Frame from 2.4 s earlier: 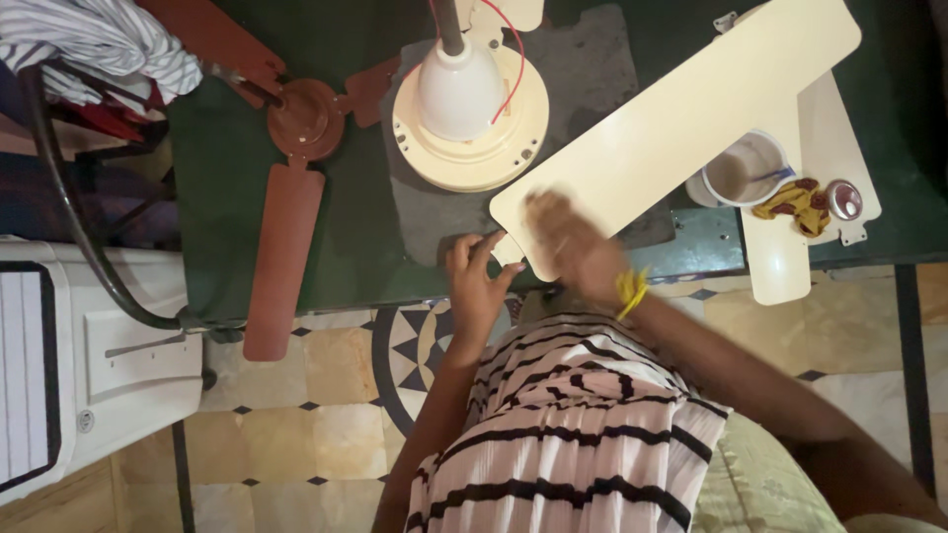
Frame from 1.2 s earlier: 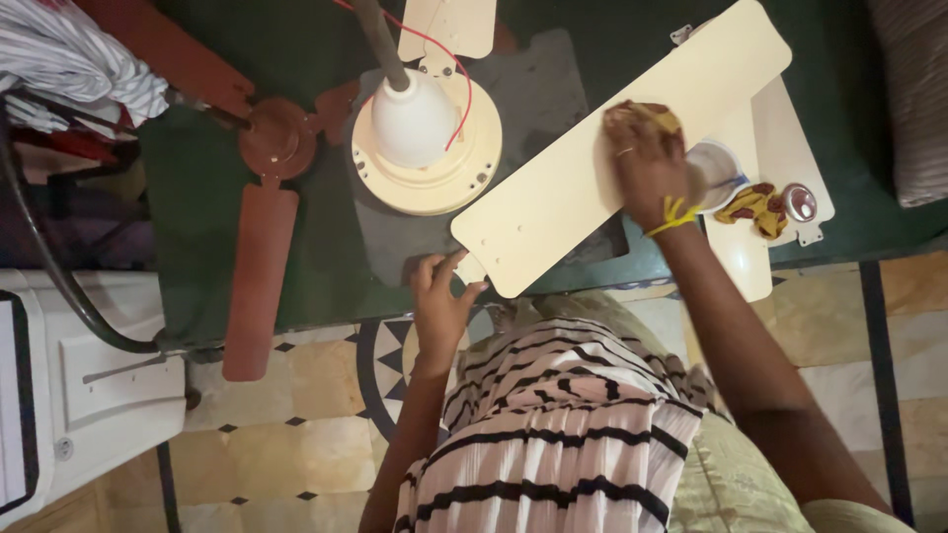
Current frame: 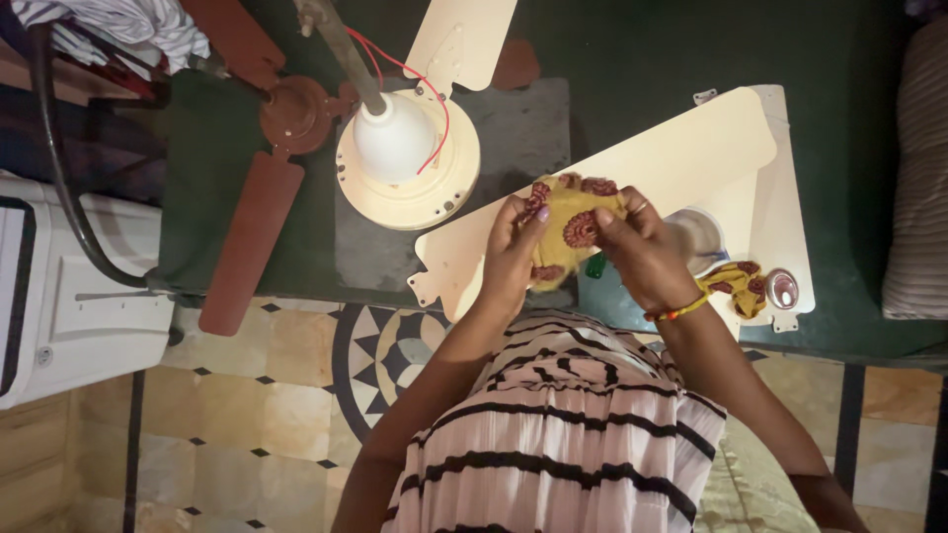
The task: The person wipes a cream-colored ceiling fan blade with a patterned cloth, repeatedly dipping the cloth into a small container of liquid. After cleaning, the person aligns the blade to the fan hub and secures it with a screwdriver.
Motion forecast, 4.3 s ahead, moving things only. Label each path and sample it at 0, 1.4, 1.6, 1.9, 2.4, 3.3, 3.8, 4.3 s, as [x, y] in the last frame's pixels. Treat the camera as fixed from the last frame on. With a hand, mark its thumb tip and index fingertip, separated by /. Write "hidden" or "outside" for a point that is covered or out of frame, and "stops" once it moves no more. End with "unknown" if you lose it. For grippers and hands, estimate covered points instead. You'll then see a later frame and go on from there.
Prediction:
cream fan blade: [607, 181] [607, 181] [622, 195] [632, 202] [631, 212] [624, 207] [611, 194] [616, 192]
yellow patterned cloth: [570, 225] [588, 218] [591, 215] [560, 220] [743, 155] [755, 161] [623, 148] [629, 130]
left hand: [544, 216]/[544, 217] [555, 304]/[541, 262] [549, 304]/[520, 222] [557, 313]/[519, 227] [560, 306]/[522, 225] [558, 302]/[523, 225] [560, 292]/[519, 219] [562, 291]/[517, 219]
right hand: [604, 214]/[597, 202] [589, 262]/[599, 239] [555, 262]/[564, 219] [559, 268]/[543, 222] [738, 165]/[757, 119] [737, 194]/[741, 150] [618, 197]/[610, 158] [637, 176]/[624, 135]

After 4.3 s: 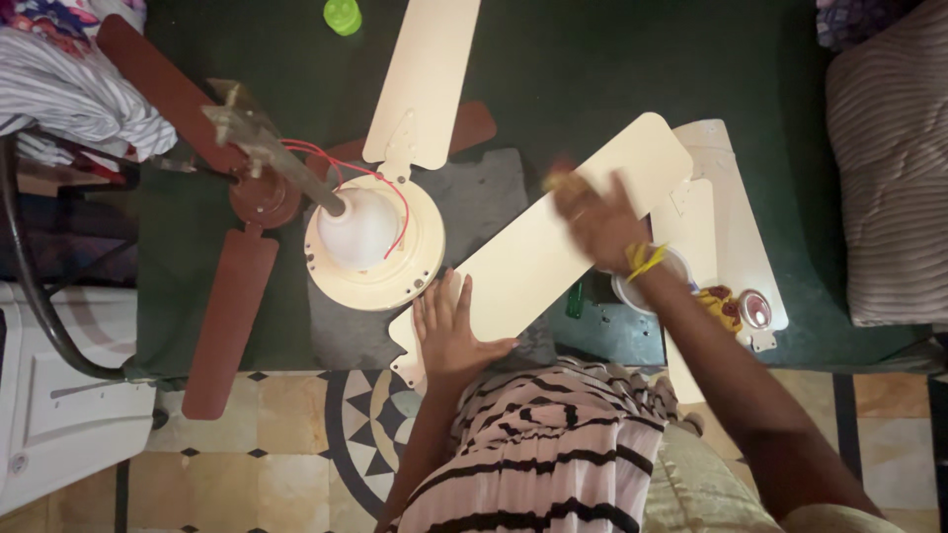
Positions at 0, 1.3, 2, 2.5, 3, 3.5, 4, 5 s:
cream fan blade: [539, 252] [527, 264] [515, 263] [530, 252] [572, 239] [614, 205] [599, 204] [548, 234]
yellow patterned cloth: [563, 182] [287, 383] [333, 395] [407, 406] [676, 358] [691, 295] [653, 306] [389, 381]
left hand: [516, 341]/[465, 278] [434, 397]/[376, 339] [414, 381]/[394, 346] [412, 383]/[404, 355] [547, 363]/[549, 356] [564, 337]/[571, 329] [550, 344]/[557, 334] [438, 369]/[449, 347]
right hand: [577, 223]/[558, 188] [445, 341]/[419, 301] [506, 304]/[485, 296] [492, 379]/[477, 368] [663, 343]/[674, 348] [631, 317]/[632, 318] [601, 302]/[600, 293] [549, 280]/[540, 296]

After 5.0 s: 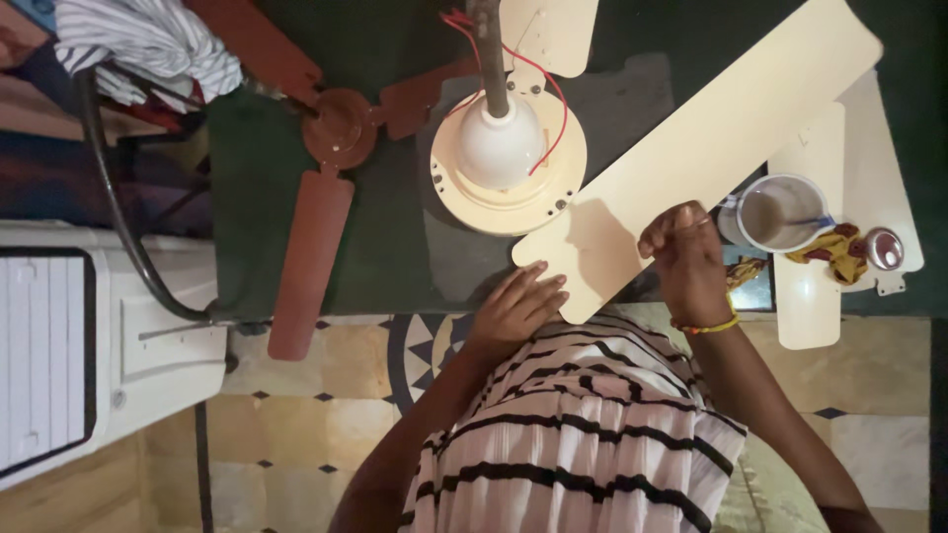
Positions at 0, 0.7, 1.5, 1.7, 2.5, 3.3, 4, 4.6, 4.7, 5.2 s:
cream fan blade: [693, 160] [667, 202] [676, 303] [686, 309] [684, 305] [692, 300] [702, 320] [704, 316] [704, 318] [706, 324]
left hand: [551, 312]/[562, 289] [553, 262]/[549, 254] [520, 187]/[526, 185] [515, 195]/[512, 181] [533, 229]/[541, 214] [543, 232]/[554, 213] [551, 238]/[559, 221] [551, 242]/[565, 223] [549, 245]/[562, 224] [553, 255]/[564, 230]
right hand: [686, 213]/[673, 231] [682, 209]/[705, 183] [655, 231]/[670, 241] [672, 232]/[676, 239] [661, 233]/[683, 242] [637, 200]/[639, 182] [586, 193]/[598, 188] [583, 202]/[592, 199] [583, 201]/[592, 199] [590, 203]/[597, 196]

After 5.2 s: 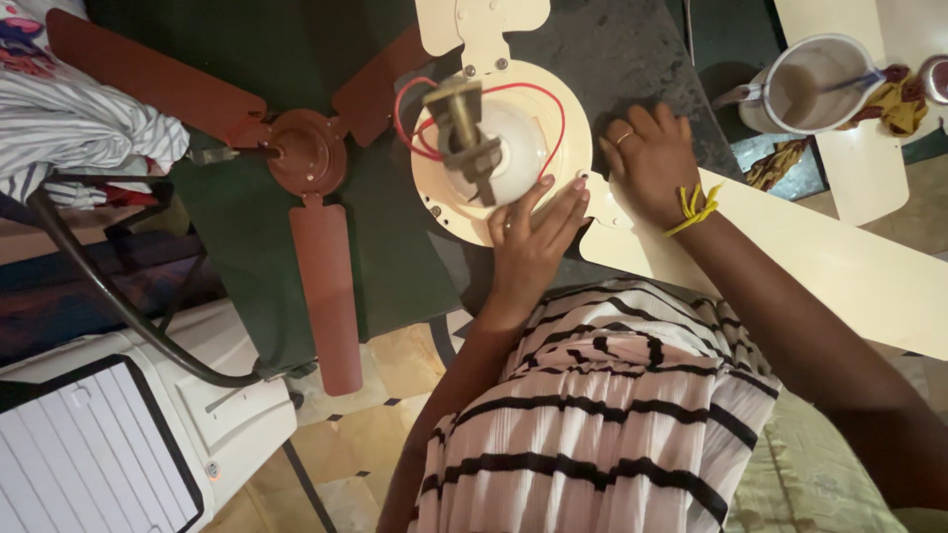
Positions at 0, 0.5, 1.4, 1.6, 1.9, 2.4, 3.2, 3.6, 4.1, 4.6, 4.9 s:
small metal screw: hidden hidden hidden hidden hidden [630, 101] [630, 101] [630, 101] [630, 102] [630, 102] [629, 126]
right hand: [605, 147]/[610, 136] [638, 127]/[647, 117] [656, 134]/[644, 124] [653, 119]/[651, 105] [652, 103]/[636, 87] [668, 88]/[670, 82] [679, 117]/[684, 111] [654, 102]/[660, 92] [634, 107]/[640, 94] [640, 106]/[637, 98] [643, 130]/[648, 121]

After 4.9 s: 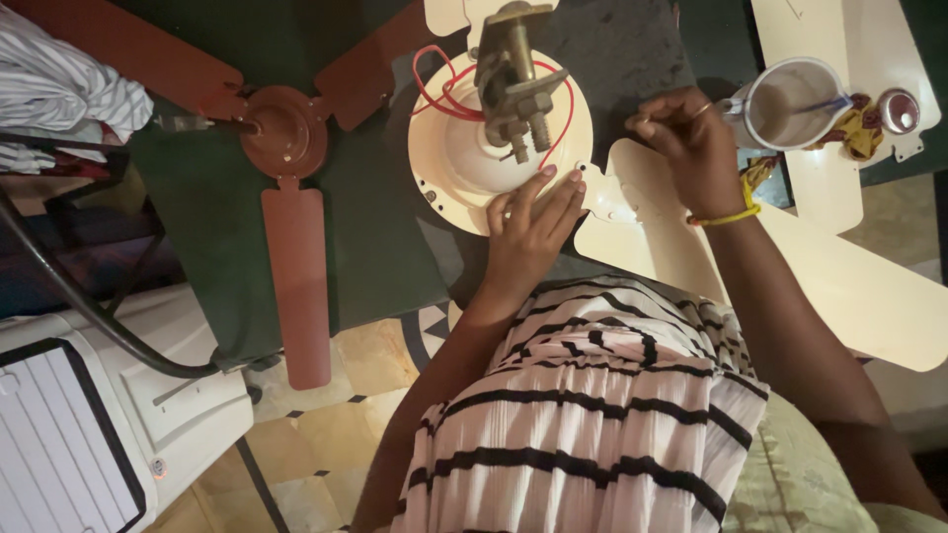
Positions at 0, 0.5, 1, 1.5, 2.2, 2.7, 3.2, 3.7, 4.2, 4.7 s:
small metal screw: [630, 123] [592, 164] [583, 167] stops
right hand: [644, 128]/[650, 119] [614, 170]/[607, 161] [601, 180]/[588, 165] [591, 176]/[589, 164] [596, 176]/[585, 160] [606, 172]/[597, 167] [596, 182]/[587, 172] [595, 184]/[588, 172] [596, 181]/[587, 167] [597, 180]/[589, 163]

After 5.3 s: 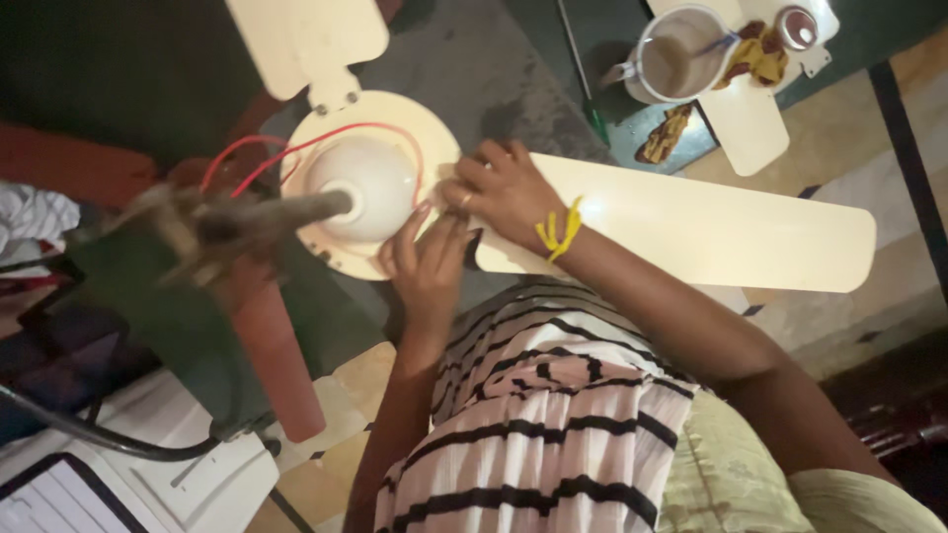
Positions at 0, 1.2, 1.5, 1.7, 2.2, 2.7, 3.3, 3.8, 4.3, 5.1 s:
cream fan blade: [667, 230] [662, 230] [657, 220] [654, 207] [650, 196] [626, 203] [669, 217] [642, 254] [640, 265] [645, 257]
small metal screw: hidden hidden hidden hidden hidden hidden [516, 185] [490, 219] [483, 233] [488, 217]
left hand: [467, 231]/[460, 217] [465, 255]/[457, 247] [454, 239]/[454, 234] [466, 231]/[462, 225] [469, 229]/[462, 216] [459, 227]/[457, 216] [484, 221]/[480, 205] [477, 237]/[467, 227] stops
right hand: [467, 207]/[451, 191] [616, 116]/[616, 107] [613, 136]/[611, 128] [615, 140]/[610, 133] [606, 125]/[604, 118] [609, 127]/[601, 134] [533, 186]/[529, 179] [502, 220]/[498, 218] [493, 242]/[488, 230] [508, 213]/[503, 209]

